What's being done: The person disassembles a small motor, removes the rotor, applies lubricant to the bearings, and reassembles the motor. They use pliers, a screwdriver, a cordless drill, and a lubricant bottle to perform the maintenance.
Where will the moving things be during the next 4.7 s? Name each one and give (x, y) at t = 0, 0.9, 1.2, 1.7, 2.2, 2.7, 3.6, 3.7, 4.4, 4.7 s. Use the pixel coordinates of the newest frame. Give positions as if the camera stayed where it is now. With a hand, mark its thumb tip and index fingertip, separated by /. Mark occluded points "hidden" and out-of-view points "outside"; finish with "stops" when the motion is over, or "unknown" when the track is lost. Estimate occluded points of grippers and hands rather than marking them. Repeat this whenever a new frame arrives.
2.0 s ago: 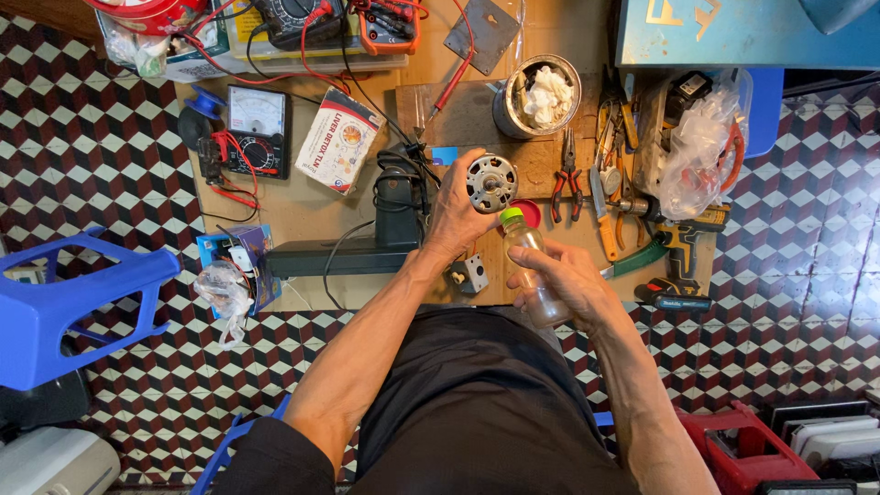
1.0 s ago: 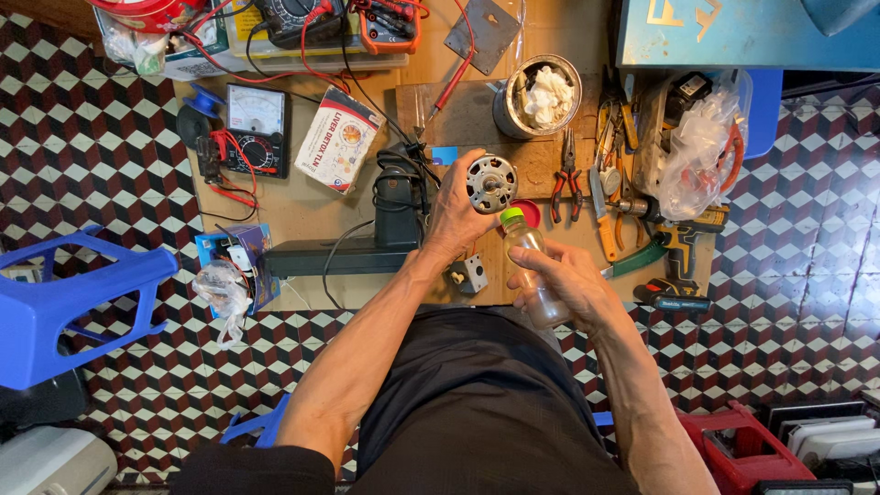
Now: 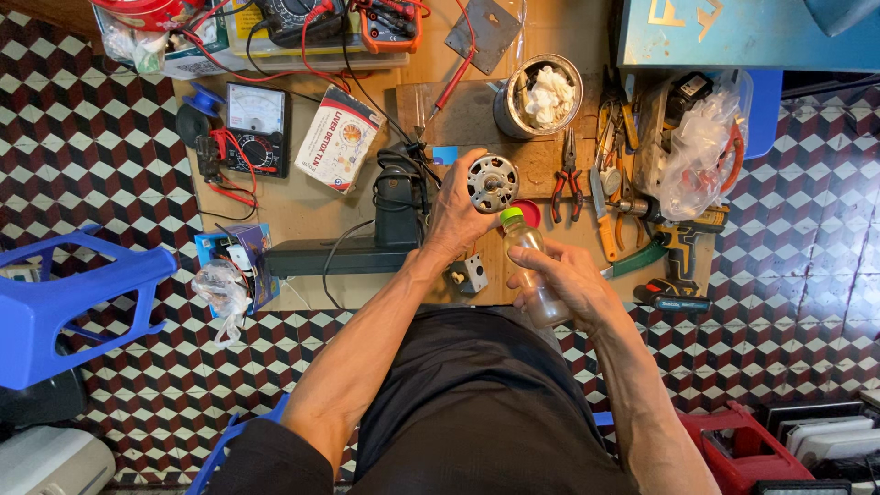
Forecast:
small round metal electric motor: (491, 184) (490, 184) (491, 184) (492, 184) (495, 185) (492, 187) (488, 199) (487, 203) (488, 216) (480, 201)
clear oil bottle with green cap: (535, 268) (535, 267) (535, 267) (530, 269) (529, 269) (533, 271) (558, 272) (569, 269) (576, 263) (585, 260)
left hand: (513, 212)/(484, 152) (509, 210)/(482, 152) (511, 211)/(483, 152) (512, 210)/(483, 151) (513, 214)/(483, 152) (509, 218)/(482, 154) (485, 235)/(487, 166) (484, 236)/(493, 172) (476, 250)/(497, 186) (488, 230)/(477, 167)
right hand: (517, 251)/(517, 256) (518, 252)/(518, 257) (518, 251)/(518, 257) (512, 252)/(513, 256) (511, 255)/(512, 260) (513, 258)/(516, 261) (531, 270)/(531, 257) (539, 270)/(539, 253) (545, 265)/(551, 249) (562, 261)/(557, 247)

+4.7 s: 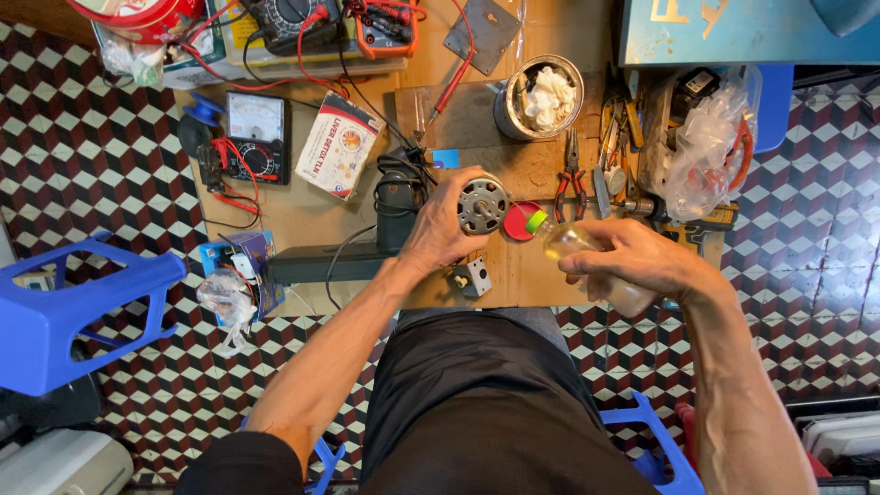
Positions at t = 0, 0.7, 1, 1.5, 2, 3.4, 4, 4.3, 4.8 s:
small round metal electric motor: (481, 205) (463, 184) (466, 191) (472, 183) (495, 170) (504, 176) (500, 178) (499, 179) (492, 181)
clear oil bottle with green cap: (590, 263) (574, 241) (636, 139) outside outside stops
left hand: (490, 233)/(477, 170) (489, 209)/(451, 154) (492, 217)/(450, 163) (502, 204)/(458, 153) (519, 193)/(478, 140) (519, 202)/(499, 140) (511, 202)/(488, 141) (511, 204)/(489, 140) (510, 204)/(481, 145)
right hand: (565, 266)/(560, 250) (556, 247)/(569, 220) (604, 156)/(641, 126) outside (776, 76)/(826, 42) (514, 179)/(553, 180) (518, 173)/(559, 185) (506, 180)/(539, 178) (506, 168)/(553, 194)

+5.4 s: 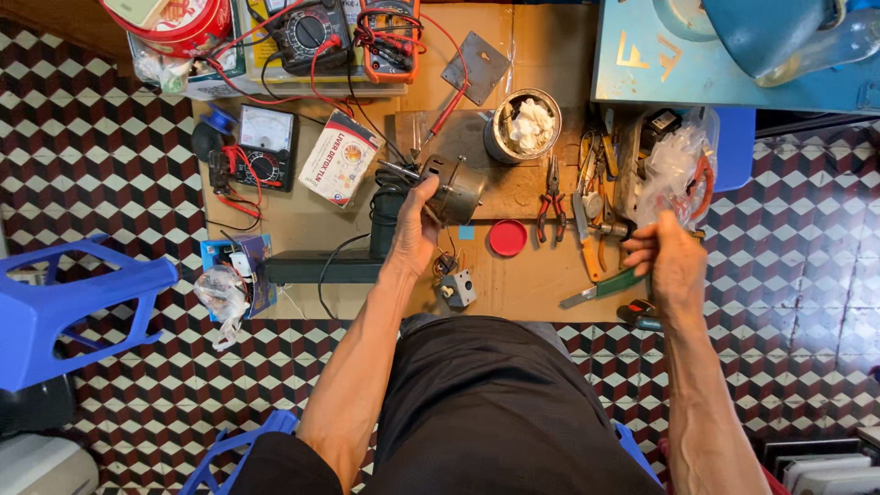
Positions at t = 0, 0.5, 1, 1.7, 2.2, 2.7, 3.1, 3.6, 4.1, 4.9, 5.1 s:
small round metal electric motor: (451, 190) (440, 177) (435, 176) (445, 176) (455, 180) (442, 180) (425, 185) (436, 190) (443, 190) stops
clear oil bottle with green cap: (817, 52) (817, 52) (817, 52) (790, 54) (787, 75) (595, 233) (527, 243) (512, 240) (516, 243) (517, 253) (518, 253)
left hand: (431, 181)/(439, 175) (403, 154)/(429, 155) (400, 149)/(441, 162) (415, 144)/(447, 161) (427, 147)/(449, 159) (405, 160)/(427, 162) (388, 163)/(429, 170) (404, 162)/(443, 176) (416, 154)/(449, 174) (422, 163)/(444, 178) (422, 164)/(443, 176)
right hand: (669, 211)/(638, 231) (767, 136)/(834, 114) (766, 74)/(767, 65) (759, 51)/(753, 30) (764, 86)/(765, 73) (577, 268)/(583, 231) (526, 279)/(527, 248) (515, 267)/(515, 248) (527, 263)/(522, 268) (529, 267)/(537, 279) (532, 267)/(540, 292)

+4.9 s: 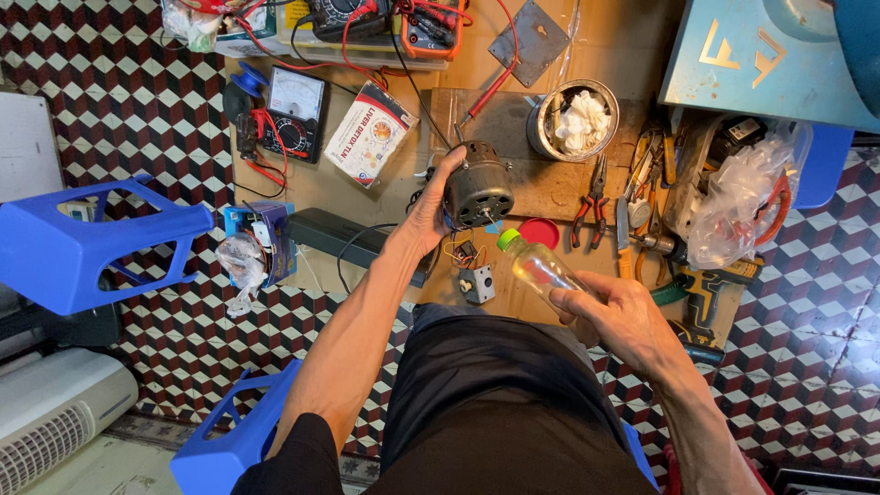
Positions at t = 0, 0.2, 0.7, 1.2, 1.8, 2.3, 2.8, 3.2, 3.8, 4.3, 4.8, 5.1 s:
small round metal electric motor: (478, 187) (478, 185) (479, 181) (479, 180) (475, 185) (466, 186) (452, 185) (455, 187) (460, 186) (467, 182) stops
clear oil bottle with green cap: (549, 278) (549, 277) (549, 274) (550, 270) (555, 270) (579, 279) (592, 280) (577, 280) (580, 280) (623, 276) (632, 272) (636, 272)
left hand: (456, 155)/(479, 169) (456, 156)/(479, 167) (453, 155)/(475, 158) (452, 154)/(475, 155) (445, 161)/(463, 163) (428, 178)/(447, 174) (413, 175)/(445, 172) (417, 166)/(457, 172) (426, 160)/(468, 168) (430, 157)/(468, 165) stops
right hand: (560, 290)/(568, 299) (563, 291)/(569, 314) (560, 289)/(567, 307) (562, 284)/(570, 312) (571, 292)/(567, 294) (576, 312)/(581, 269) (580, 315)/(589, 264) (567, 314)/(577, 265) (568, 312)/(584, 261) (604, 302)/(626, 260) (609, 299)/(637, 255) (612, 295)/(638, 257)

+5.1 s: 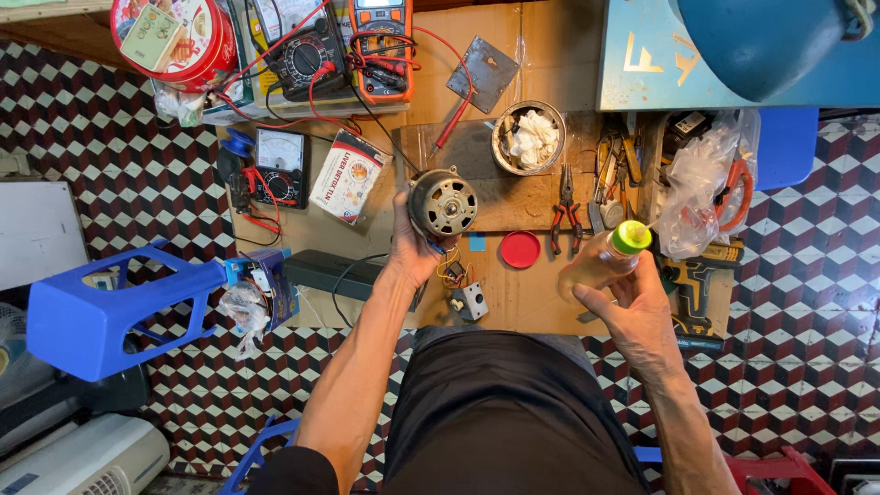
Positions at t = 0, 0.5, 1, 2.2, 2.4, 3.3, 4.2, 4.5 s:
small round metal electric motor: (443, 205) (440, 201) (466, 200) (519, 232) (520, 229) (509, 216) (537, 253) (545, 269)
clear oil bottle with green cap: (601, 265) (874, 105) hidden hidden hidden hidden hidden hidden
left hand: (404, 186)/(438, 185) (463, 212)/(419, 187) (485, 221)/(450, 173) (523, 257)/(524, 199) (518, 255)/(523, 199) (519, 244)/(499, 187) (440, 243)/(444, 224) (447, 276)/(444, 255)
right hand: (581, 291)/(602, 252) (814, 99)/outside (767, 124)/(813, 97) (544, 239)/(565, 249) (551, 229)/(566, 259) (540, 247)/(558, 209) (530, 269)/(526, 250) (536, 284)/(537, 265)

